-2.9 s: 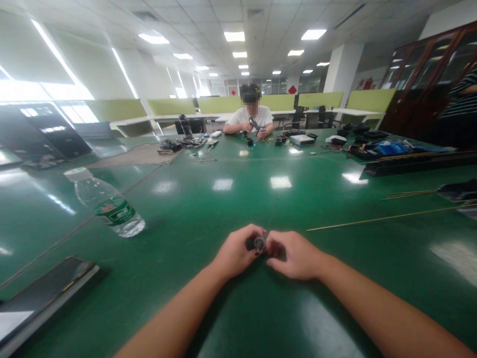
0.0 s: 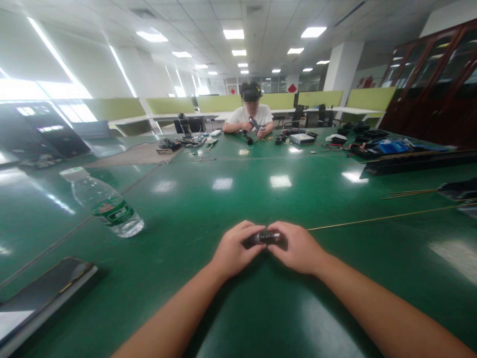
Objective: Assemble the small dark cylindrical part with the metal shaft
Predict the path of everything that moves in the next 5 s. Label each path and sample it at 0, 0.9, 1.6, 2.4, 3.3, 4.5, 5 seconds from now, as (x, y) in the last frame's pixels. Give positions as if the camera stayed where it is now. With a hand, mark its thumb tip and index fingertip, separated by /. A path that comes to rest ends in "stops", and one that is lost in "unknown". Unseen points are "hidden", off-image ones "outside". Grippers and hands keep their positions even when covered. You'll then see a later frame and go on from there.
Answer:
small dark cylindrical part with metal shaft: (264, 238) (259, 241) (259, 241) (258, 241) (256, 239) (173, 241) (128, 281)
left hand: (263, 244)/(266, 231) (263, 247)/(266, 237) (264, 248)/(267, 237) (263, 248)/(265, 237) (261, 244)/(263, 233) (182, 251)/(173, 241) unknown
right hand: (273, 247)/(267, 236) (272, 247)/(266, 240) (270, 245)/(266, 243) (273, 247)/(269, 243) (276, 242)/(274, 239) stops

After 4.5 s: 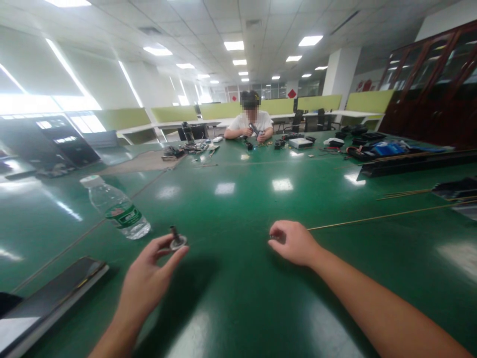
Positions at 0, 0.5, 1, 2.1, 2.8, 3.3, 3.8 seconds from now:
small dark cylindrical part with metal shaft: (177, 241) (139, 276) (74, 334) hidden hidden hidden (252, 239)
right hand: (272, 242)/(272, 240) (271, 246)/(271, 243) (270, 247)/(270, 244) (263, 269)/(261, 260) (264, 271)/(261, 261) (264, 272)/(261, 262) (265, 256)/(258, 236)

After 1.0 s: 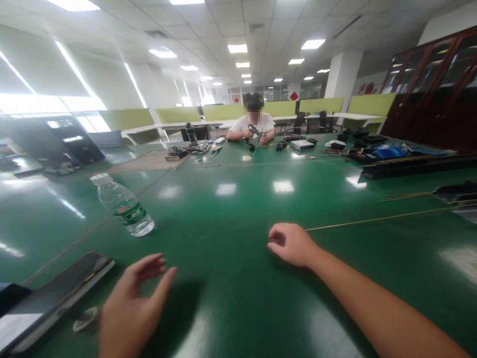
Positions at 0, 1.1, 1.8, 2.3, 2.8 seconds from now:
small dark cylindrical part with metal shaft: (86, 320) hidden hidden hidden (255, 237)
right hand: (271, 245)/(272, 242) (265, 266)/(263, 258) (265, 268)/(262, 259) (265, 269)/(263, 260) (267, 253)/(260, 234)

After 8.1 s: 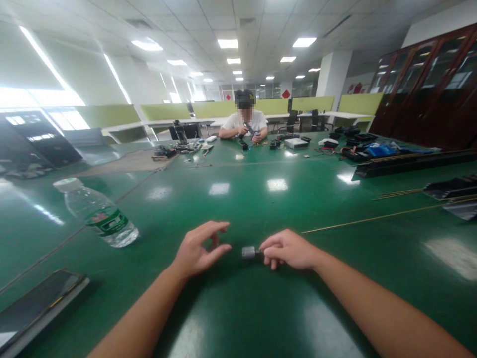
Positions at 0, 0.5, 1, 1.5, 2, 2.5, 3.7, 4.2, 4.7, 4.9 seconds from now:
small dark cylindrical part with metal shaft: (250, 253) (249, 247) (251, 251) (250, 248) (248, 247) (247, 245) (245, 243) stops
left hand: (229, 248)/(230, 228) (252, 255)/(254, 242) (255, 259)/(258, 247) (254, 256)/(255, 243) (252, 255)/(254, 243) (251, 254)/(252, 242) (249, 252)/(250, 240) stops
right hand: (265, 254)/(258, 253) (262, 257)/(257, 250) (261, 254)/(259, 251) (263, 253)/(258, 247) (263, 254)/(260, 248) (263, 252)/(261, 247) (267, 247)/(264, 244) stops

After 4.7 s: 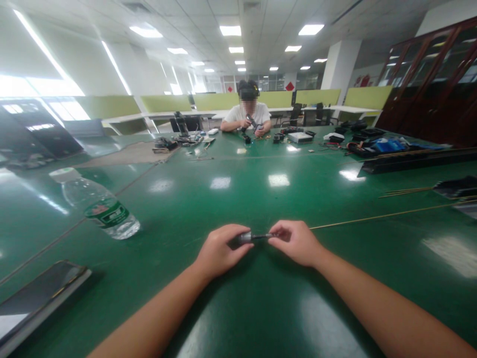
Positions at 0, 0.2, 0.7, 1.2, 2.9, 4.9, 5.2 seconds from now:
small dark cylindrical part with metal shaft: (246, 238) (245, 237) (245, 237) (241, 233) outside hidden (121, 256)
left hand: (250, 245)/(251, 233) (249, 245)/(250, 233) (249, 245)/(250, 233) (246, 240)/(244, 229) (250, 260)/(260, 246) unknown
right hand: (270, 241)/(269, 239) (271, 241)/(269, 238) (271, 241)/(269, 238) (271, 240)/(270, 237) (269, 248)/(269, 247) (268, 260)/(265, 252) (267, 259)/(265, 252)

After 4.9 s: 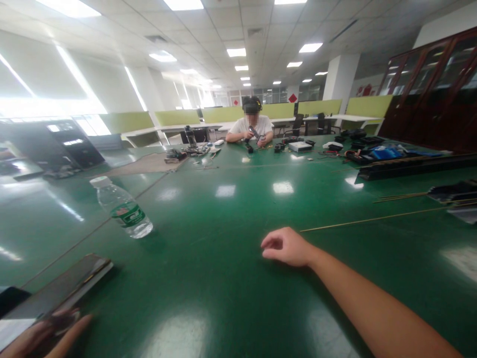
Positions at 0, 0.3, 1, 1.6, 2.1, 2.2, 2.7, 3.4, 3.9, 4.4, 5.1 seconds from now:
small dark cylindrical part with metal shaft: hidden (140, 251) (256, 237) (256, 239) (255, 239) (255, 240) (255, 240) (255, 240) (254, 239) (252, 238) (250, 235)
right hand: (264, 256)/(262, 250) (263, 256)/(262, 250) (268, 248)/(262, 237) (269, 247)/(263, 240) (268, 246)/(263, 243) (268, 245)/(264, 243) (268, 247)/(264, 243) (268, 247)/(264, 243) (269, 246)/(265, 243) (270, 243)/(267, 241) (272, 240)/(269, 238)

